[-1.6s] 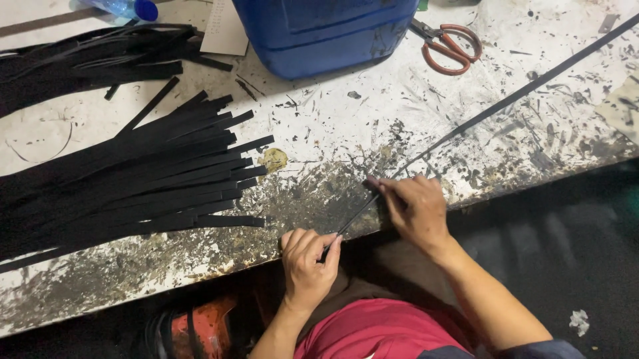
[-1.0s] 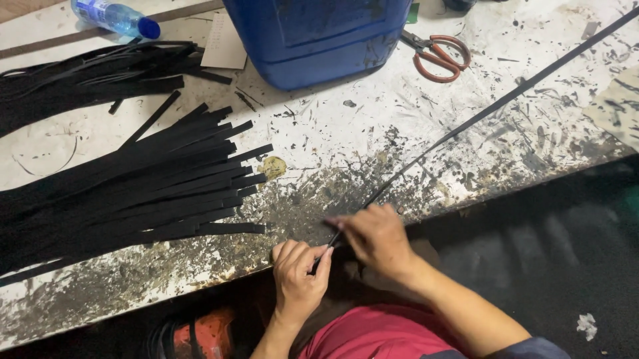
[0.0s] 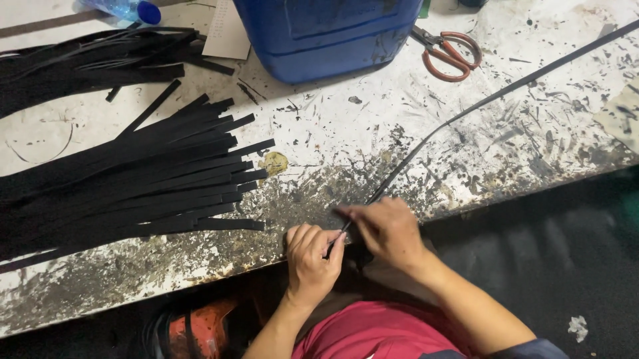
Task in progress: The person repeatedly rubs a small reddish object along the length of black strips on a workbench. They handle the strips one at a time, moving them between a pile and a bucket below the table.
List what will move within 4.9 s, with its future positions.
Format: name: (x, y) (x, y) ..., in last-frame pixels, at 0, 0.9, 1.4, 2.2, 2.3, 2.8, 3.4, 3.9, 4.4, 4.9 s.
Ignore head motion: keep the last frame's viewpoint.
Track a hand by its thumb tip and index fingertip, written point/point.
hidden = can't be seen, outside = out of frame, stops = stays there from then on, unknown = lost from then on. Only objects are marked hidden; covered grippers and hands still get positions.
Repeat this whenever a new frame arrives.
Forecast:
long black strip: (519, 83) (516, 100) (505, 111) (499, 116) (496, 120) (495, 121) (485, 127) (475, 123) (477, 136) (473, 139)
small reddish rubbing tool: (342, 210) (344, 211) (373, 185) (336, 215) (363, 194) (344, 209) (332, 219) (371, 186) (333, 217) (377, 185)
left hand: (342, 233)/(336, 242) (344, 233)/(339, 240) (339, 238)/(331, 247) (344, 230)/(342, 232) (344, 233)/(339, 236) (339, 233)/(335, 242) (337, 234)/(336, 241) (320, 245)/(317, 246) (340, 232)/(337, 235) (337, 238)/(331, 241)
right hand: (357, 213)/(354, 207) (356, 215)/(353, 210) (372, 196)/(368, 194) (351, 219)/(348, 214) (370, 205)/(367, 201) (359, 208)/(350, 205) (349, 220)/(347, 219) (376, 194)/(377, 192) (345, 223)/(343, 220) (378, 197)/(376, 195)

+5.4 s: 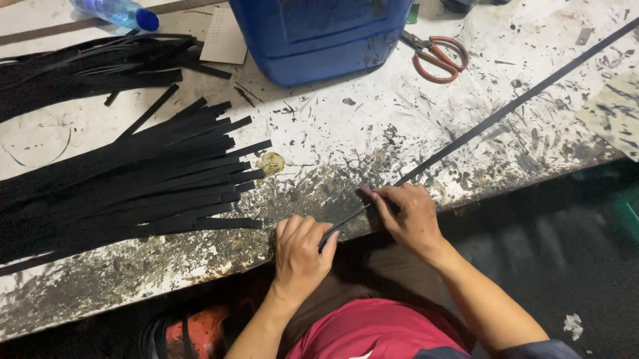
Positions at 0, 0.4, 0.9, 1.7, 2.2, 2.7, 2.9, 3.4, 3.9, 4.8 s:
long black strip: (467, 137) (467, 145) (456, 148) (446, 150) (447, 151) (449, 151) (442, 153) (438, 155) (439, 159) (428, 161)
small reddish rubbing tool: (365, 191) (374, 190) (331, 217) (336, 214) (357, 196) (360, 195) (331, 214) (359, 195) (369, 188) (363, 188)
right hand: (371, 197)/(374, 200) (375, 199)/(377, 200) (349, 219)/(348, 215) (352, 213)/(351, 212) (361, 204)/(360, 203) (365, 204)/(365, 203) (347, 213)/(346, 211) (366, 203)/(368, 203) (371, 198)/(371, 197) (369, 198)/(371, 195)

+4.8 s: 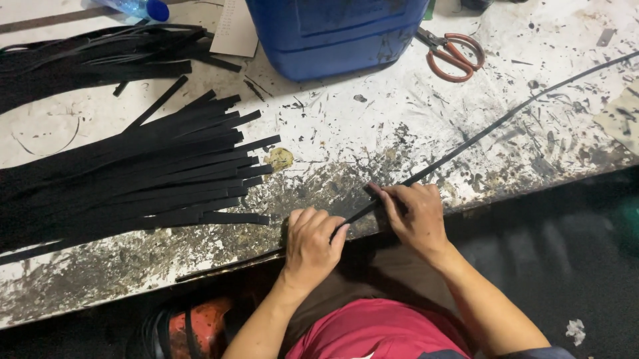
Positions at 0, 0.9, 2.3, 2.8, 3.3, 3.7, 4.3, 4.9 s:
long black strip: (441, 162) (436, 173) (428, 173) (419, 180) (414, 183) (410, 185) (408, 182) (380, 201)
small reddish rubbing tool: (373, 187) (345, 211) (379, 183) (366, 196) (355, 202) (341, 208) (373, 187) (353, 199)
left hand: (348, 227)/(341, 224) (338, 233)/(332, 235) (343, 229)/(337, 229) (348, 227)/(342, 229) (336, 234)/(331, 235) (350, 225)/(345, 225) (336, 231)/(330, 233) (257, 244)/(253, 248)
right hand: (379, 197)/(381, 194) (354, 216)/(354, 214) (383, 190)/(384, 189) (372, 204)/(371, 203) (361, 210)/(361, 209) (354, 211)/(353, 209) (379, 193)/(377, 192) (361, 204)/(360, 202)

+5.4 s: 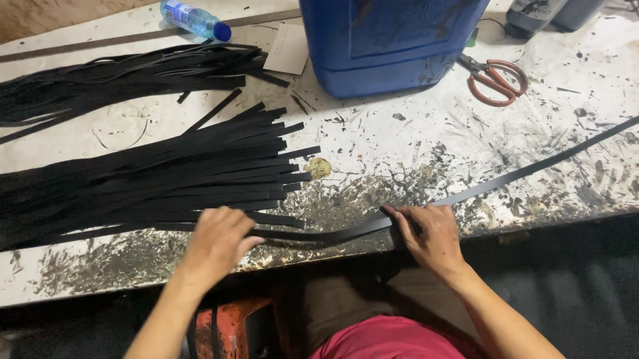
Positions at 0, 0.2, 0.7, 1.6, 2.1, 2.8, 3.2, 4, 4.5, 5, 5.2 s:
long black strip: (429, 206) (419, 208) (425, 206) (437, 208) (448, 207) (453, 206) (448, 206) (436, 207) (421, 211) (408, 218) (410, 218)
small reddish rubbing tool: (388, 209) (387, 207) (433, 188) (381, 218) (423, 203) (420, 209) (412, 210) (410, 207) (419, 198) (421, 201) (396, 209)
left hand: (261, 242)/(253, 231) (335, 243)/(329, 227) (363, 232)/(369, 227) (382, 233)/(380, 234) (386, 233)/(382, 236) (404, 229)/(400, 230) (402, 230)/(396, 233) (404, 225)/(401, 224) (390, 230)/(385, 231) (388, 232)/(383, 233) (396, 229)/(393, 228)
right hand: (394, 215)/(396, 213) (395, 214)/(395, 210) (443, 194)/(442, 191) (397, 221)/(394, 217) (426, 212)/(424, 206) (425, 216)/(423, 210) (420, 217)/(420, 214) (422, 210)/(418, 205) (422, 208)/(419, 202) (428, 207)/(429, 209) (408, 216)/(406, 213)

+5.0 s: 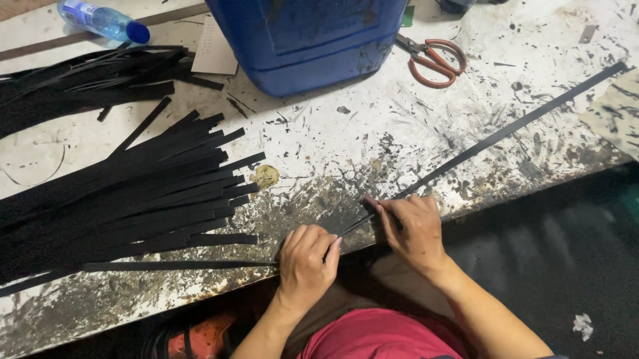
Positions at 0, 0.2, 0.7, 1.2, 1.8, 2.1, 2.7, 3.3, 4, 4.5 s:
long black strip: (359, 221) (361, 221) (349, 230) (342, 234) (332, 241) (322, 242) (320, 249) (315, 249) (306, 257) (306, 259)
small reddish rubbing tool: (370, 201) (346, 214) (354, 209) (367, 201) (329, 227) (369, 196) (358, 206) (368, 201) (336, 222) (355, 204)
left hand: (341, 239)/(336, 240) (349, 234)/(346, 233) (338, 241)/(333, 243) (335, 242)/(330, 241) (332, 242)/(326, 244) (327, 245)/(322, 242) (337, 237)/(334, 243) (333, 243)/(329, 246) (331, 244)/(329, 246) (322, 250)/(319, 250)
right hand: (377, 207)/(380, 208) (359, 220)/(357, 216) (355, 219)/(358, 217) (369, 206)/(377, 210) (345, 226)/(346, 224) (375, 204)/(377, 203) (364, 215)/(366, 214) (374, 206)/(379, 209) (351, 224)/(350, 222) (358, 217)/(359, 217)

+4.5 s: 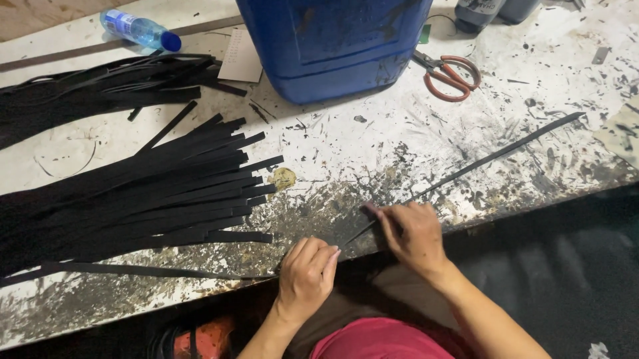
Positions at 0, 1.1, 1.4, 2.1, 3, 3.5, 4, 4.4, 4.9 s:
long black strip: (321, 259) (312, 263) (312, 265) (308, 268) (299, 270) (289, 274) (287, 275) (282, 276) (272, 279)
small reddish rubbing tool: (370, 207) (348, 229) (380, 208) (361, 223) (366, 212) (357, 214) (377, 202) (375, 209) (387, 202)
left hand: (337, 251)/(335, 251) (348, 247)/(344, 251) (354, 246)/(348, 242) (357, 242)/(354, 244) (359, 242)/(355, 243) (349, 246)/(345, 250) (363, 235)/(357, 229) (356, 242)/(352, 241) (349, 245)/(344, 244)
right hand: (373, 221)/(374, 221) (364, 229)/(366, 232) (387, 216)/(389, 214) (370, 224)/(376, 228) (374, 220)/(378, 223) (371, 216)/(376, 222) (385, 209)/(388, 211) (378, 214)/(385, 220) (386, 211)/(391, 216)

